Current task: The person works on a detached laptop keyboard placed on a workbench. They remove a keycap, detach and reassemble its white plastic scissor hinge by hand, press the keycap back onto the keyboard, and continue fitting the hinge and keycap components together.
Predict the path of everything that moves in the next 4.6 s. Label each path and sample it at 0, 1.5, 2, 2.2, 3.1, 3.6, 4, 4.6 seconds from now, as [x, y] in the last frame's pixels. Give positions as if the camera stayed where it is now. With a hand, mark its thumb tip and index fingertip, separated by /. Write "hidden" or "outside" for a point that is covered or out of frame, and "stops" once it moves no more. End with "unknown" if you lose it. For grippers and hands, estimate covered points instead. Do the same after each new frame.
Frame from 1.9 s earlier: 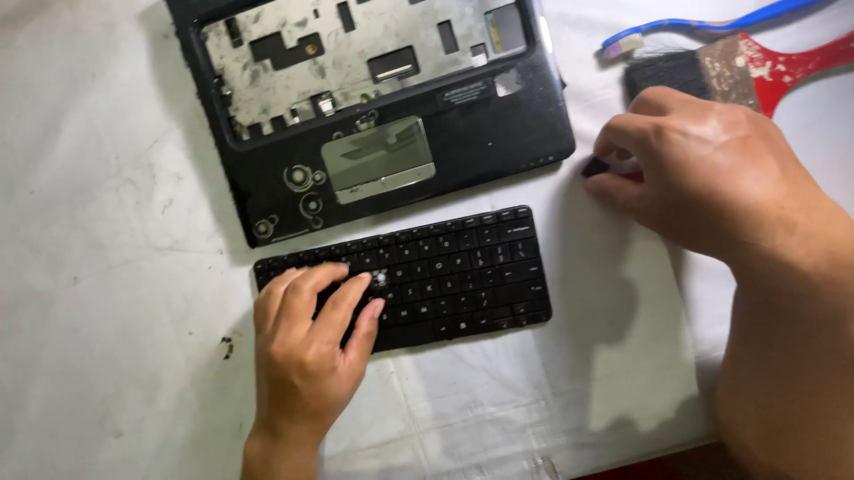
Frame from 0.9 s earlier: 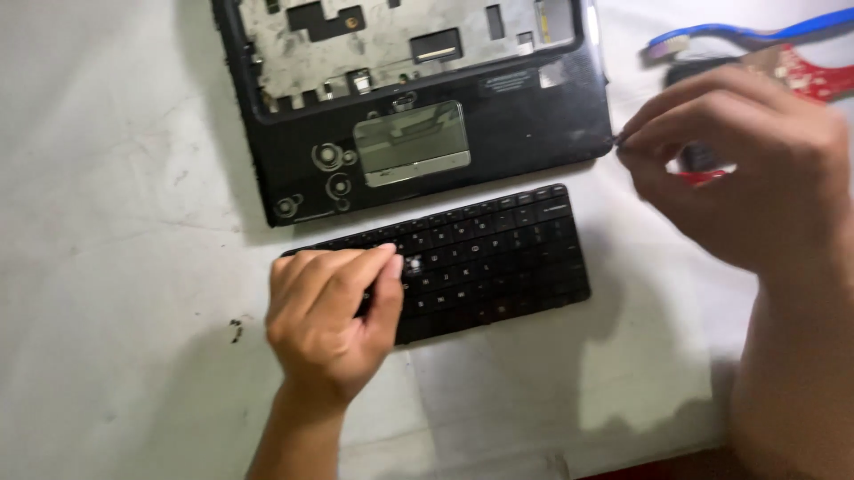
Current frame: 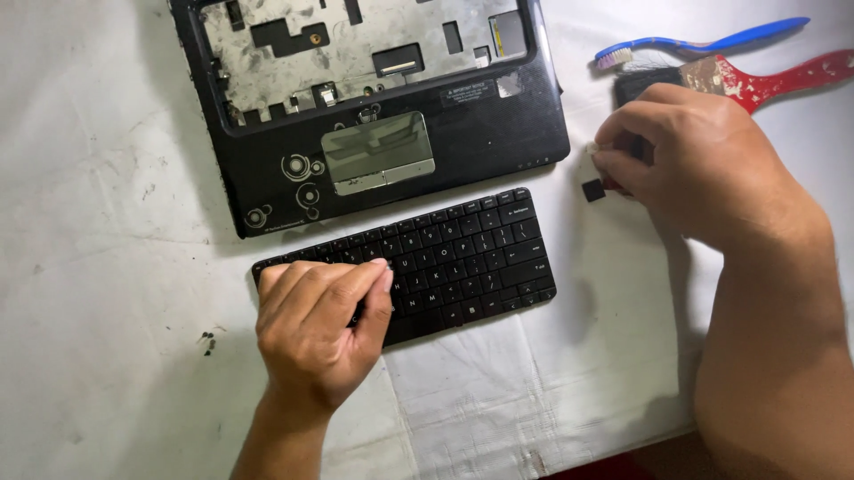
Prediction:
white plastic scissor hinge: [591, 149] [412, 310] [411, 308] [411, 303] [407, 305] [409, 309] stops
left hand: [384, 268]/[384, 270] [403, 313]/[409, 310] [406, 313]/[410, 310] [408, 309]/[402, 308] [409, 311]/[409, 310] [409, 313]/[410, 316] stops
right hand: [608, 157]/[614, 165] [441, 323]/[437, 317] [439, 318]/[440, 322] [440, 316]/[442, 320] [430, 316]/[440, 324] [431, 319]/[444, 321] [435, 314]/[450, 318] [436, 320]/[443, 320]

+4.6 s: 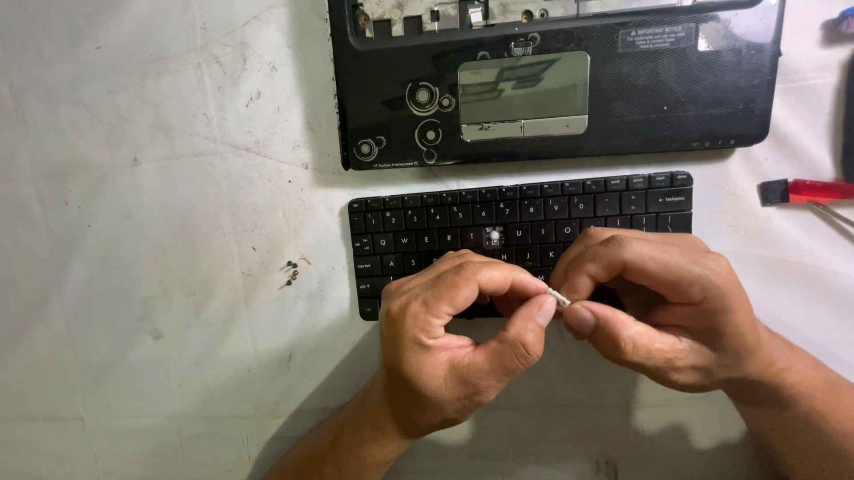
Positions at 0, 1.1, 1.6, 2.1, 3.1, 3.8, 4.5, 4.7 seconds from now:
left hand: [545, 300]/[541, 304] [555, 297]/[547, 294] [556, 297]/[547, 295] [553, 286]/[540, 284] [553, 287]/[539, 289] [549, 300]/[531, 304] [553, 300]/[534, 311] [553, 302]/[538, 317]
right hand: [569, 310]/[571, 310] [582, 303]/[579, 301] [584, 301]/[583, 298] [575, 289]/[581, 283] [574, 290]/[576, 287] [575, 303]/[571, 299] [573, 305]/[572, 300] [571, 309]/[576, 304]

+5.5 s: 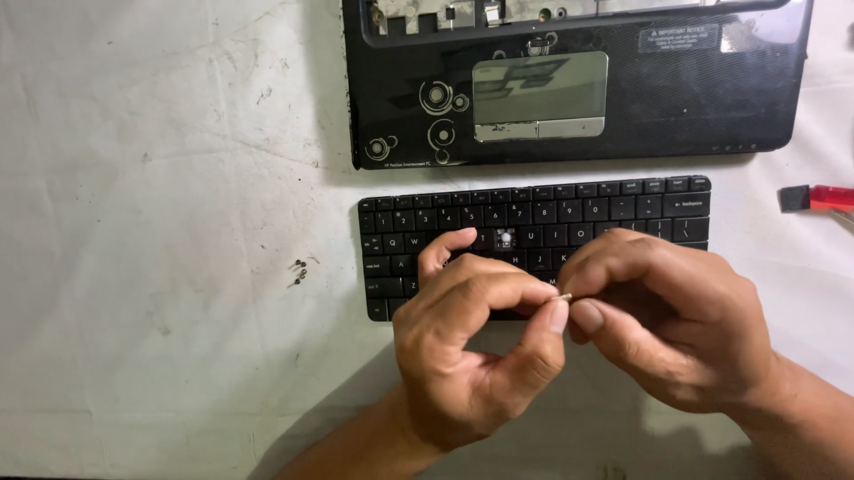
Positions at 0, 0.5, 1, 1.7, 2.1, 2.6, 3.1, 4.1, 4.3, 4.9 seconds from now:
white plastic scissor hinge: [564, 297] [571, 295] [570, 298] [566, 290] [574, 288] [575, 293] [577, 291] [571, 278] [571, 280] [580, 280]
left hand: [560, 303]/[551, 302] [562, 301]/[554, 304] [566, 307]/[556, 310] [557, 292]/[558, 282] [561, 295]/[570, 274] [579, 312]/[575, 278] [556, 297]/[572, 288] [555, 282]/[565, 265] [558, 286]/[560, 269] [566, 294]/[574, 265]
right hand: [580, 308]/[579, 297] [580, 306]/[581, 303] [582, 301]/[584, 300] [587, 301]/[581, 299] [580, 299]/[583, 292] [584, 277]/[590, 283] [592, 280]/[593, 258] [577, 279]/[581, 277] [575, 278]/[579, 277] [582, 275]/[588, 279]

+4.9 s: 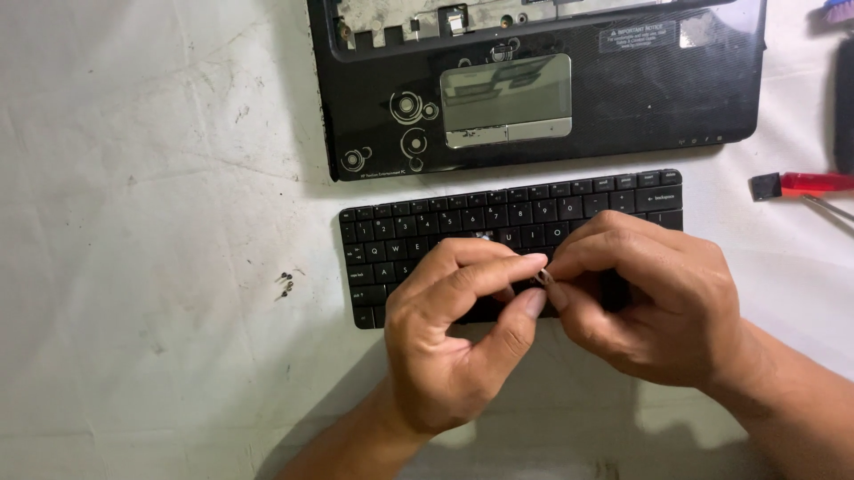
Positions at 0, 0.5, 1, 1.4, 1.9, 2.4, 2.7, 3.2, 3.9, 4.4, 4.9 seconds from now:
black laptop keyboard: [512, 248] [512, 248] [512, 248] [512, 248] [512, 248] [512, 248] [512, 248] [518, 250] [492, 265] [489, 282] [497, 275]
white plastic scissor hinge: [544, 277] [547, 276] [549, 271] [677, 197] [729, 172] [729, 172] [729, 172] hidden hidden hidden hidden
left hand: [534, 292]/[539, 263] [541, 295]/[537, 265] [541, 293]/[538, 260] [504, 252]/[501, 235] [472, 239]/[478, 226] [469, 256]/[477, 235] [472, 248]/[471, 234] [461, 244]/[460, 238] [440, 252]/[447, 237] [425, 256]/[430, 257] [433, 243]/[438, 234]
right hand: [553, 272]/[558, 275] [551, 274]/[552, 262] [554, 271]/[558, 264] [694, 195]/[693, 190] outside/[847, 101] [594, 244]/[601, 201] [575, 232]/[589, 211] [624, 214]/[672, 164] [647, 206]/[659, 165] [694, 238]/[656, 204] [716, 209]/[670, 188]

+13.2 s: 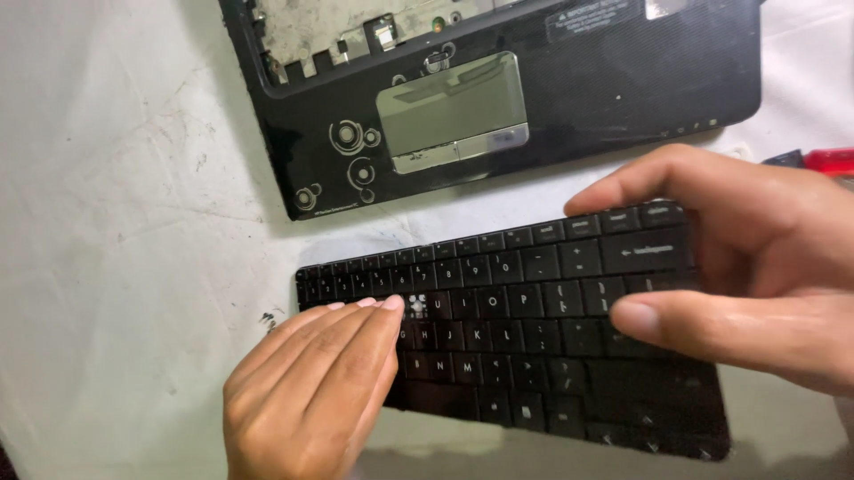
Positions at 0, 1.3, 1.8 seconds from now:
white plastic scissor hinge: [738, 155] [718, 159] [519, 269]
left hand: [394, 310]/[396, 311] [460, 368]/[428, 267] [486, 365]/[450, 281]
right hand: [612, 309]/[576, 224] [739, 157]/[743, 148] [549, 268]/[537, 251]

